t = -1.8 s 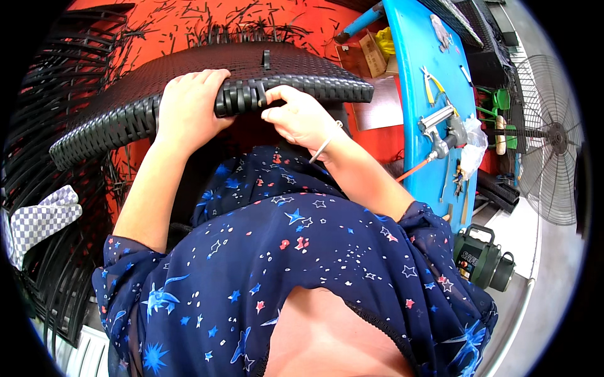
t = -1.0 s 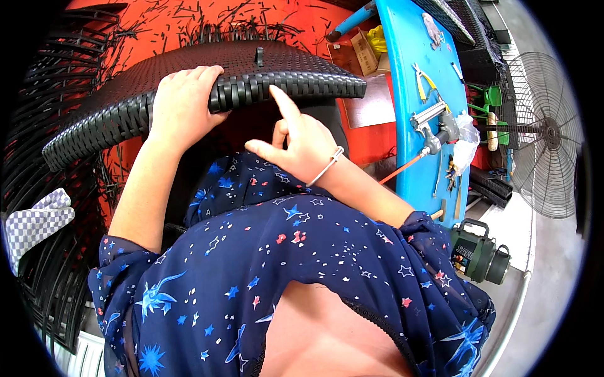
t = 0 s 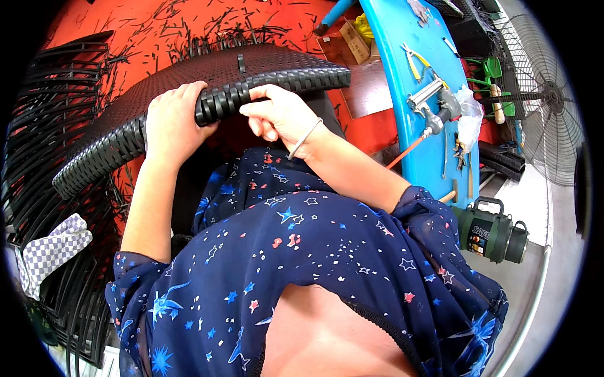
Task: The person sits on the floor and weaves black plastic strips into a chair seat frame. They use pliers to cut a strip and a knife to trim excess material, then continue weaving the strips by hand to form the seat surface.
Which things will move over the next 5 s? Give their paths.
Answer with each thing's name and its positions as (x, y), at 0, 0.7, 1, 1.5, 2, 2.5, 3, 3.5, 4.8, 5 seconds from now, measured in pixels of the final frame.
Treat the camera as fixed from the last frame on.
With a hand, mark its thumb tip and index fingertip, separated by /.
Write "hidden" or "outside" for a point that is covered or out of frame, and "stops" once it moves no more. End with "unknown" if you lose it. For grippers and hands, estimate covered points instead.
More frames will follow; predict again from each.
black woven chair seat: (208, 85) (204, 84) (206, 87) (202, 85) (195, 90) (191, 86) (207, 80) (204, 86) stops
black plastic strip: (243, 95) (250, 95) (252, 97) (243, 94) (243, 94) (245, 96) (245, 97) (242, 102) (249, 90) (259, 97)
right hand: (244, 107)/(244, 100) (253, 115)/(253, 105) (254, 123)/(254, 110) (250, 131)/(255, 101) (253, 121)/(265, 102) (257, 100)/(253, 103) (254, 111)/(247, 104) (244, 134)/(244, 112) (253, 102)/(255, 97) (260, 111)/(261, 111)

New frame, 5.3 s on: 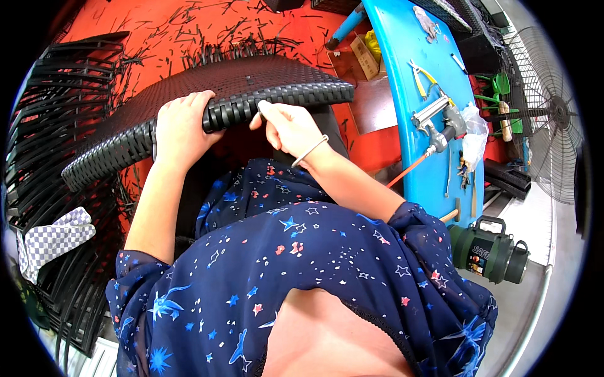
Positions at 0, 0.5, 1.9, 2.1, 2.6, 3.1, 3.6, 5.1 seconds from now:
black woven chair seat: (213, 94) (213, 95) (218, 95) (220, 93) (221, 90) (227, 92) (223, 94) (222, 87)
black plastic strip: (260, 106) (257, 115) (225, 138) stops
right hand: (260, 109)/(256, 131) (257, 136)/(261, 150) (274, 116)/(272, 110) (273, 135)/(275, 114) (281, 127)/(274, 119) (280, 122)/(268, 117) (280, 137)/(265, 121) (262, 115)/(258, 119)

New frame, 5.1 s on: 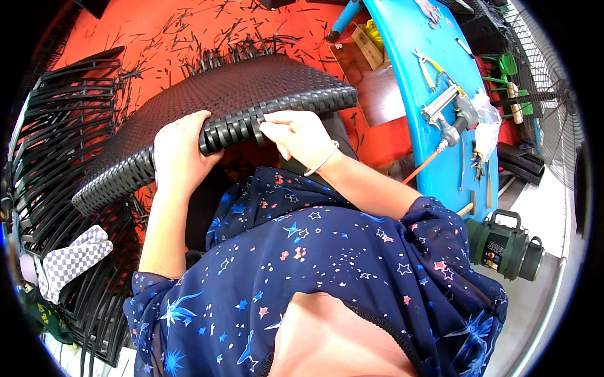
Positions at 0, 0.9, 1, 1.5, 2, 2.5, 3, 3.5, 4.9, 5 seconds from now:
black woven chair seat: (217, 102) (209, 122) (209, 117) (213, 122) (197, 137) (197, 131) (200, 130) (200, 129) (202, 134) (203, 133)
black plastic strip: (261, 117) (231, 156) (229, 153) (228, 150) (236, 152) (236, 148) (235, 148) (235, 148) (207, 150) (212, 148)
left hand: (212, 149)/(207, 116) (186, 189)/(180, 142) (187, 192)/(178, 139) (212, 173)/(215, 127) (214, 165)/(216, 125) (215, 164)/(216, 127) (214, 165)/(214, 128) (213, 162)/(214, 125) (232, 166)/(205, 153) (225, 161)/(212, 152)
right hand: (260, 129)/(257, 132) (248, 198)/(233, 167) (247, 206)/(235, 169) (252, 207)/(234, 154) (251, 193)/(248, 151) (248, 178)/(241, 151) (263, 193)/(253, 152) (279, 180)/(269, 141) (261, 148)/(263, 119) (264, 147)/(263, 117)

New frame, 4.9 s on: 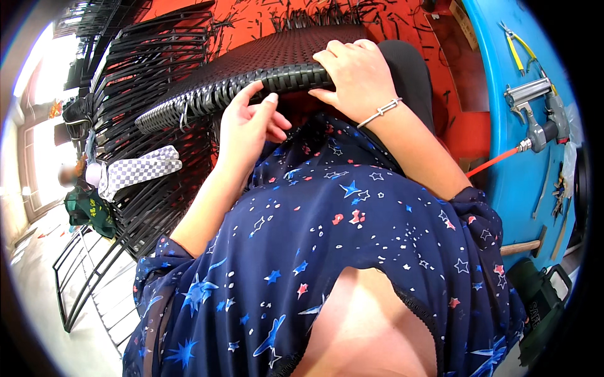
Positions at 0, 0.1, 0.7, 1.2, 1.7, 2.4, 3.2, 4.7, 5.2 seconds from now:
black plastic strip: (262, 82) (267, 80) (284, 80) (285, 78) (284, 82) (280, 79) stops
left hand: (279, 97)/(264, 85) (273, 92)/(270, 85) (274, 78)/(289, 86) (284, 72)/(290, 92) (288, 89)/(297, 103) (282, 114)/(273, 90) (282, 81)/(289, 86) (311, 105)/(287, 76) (291, 86)/(293, 80)

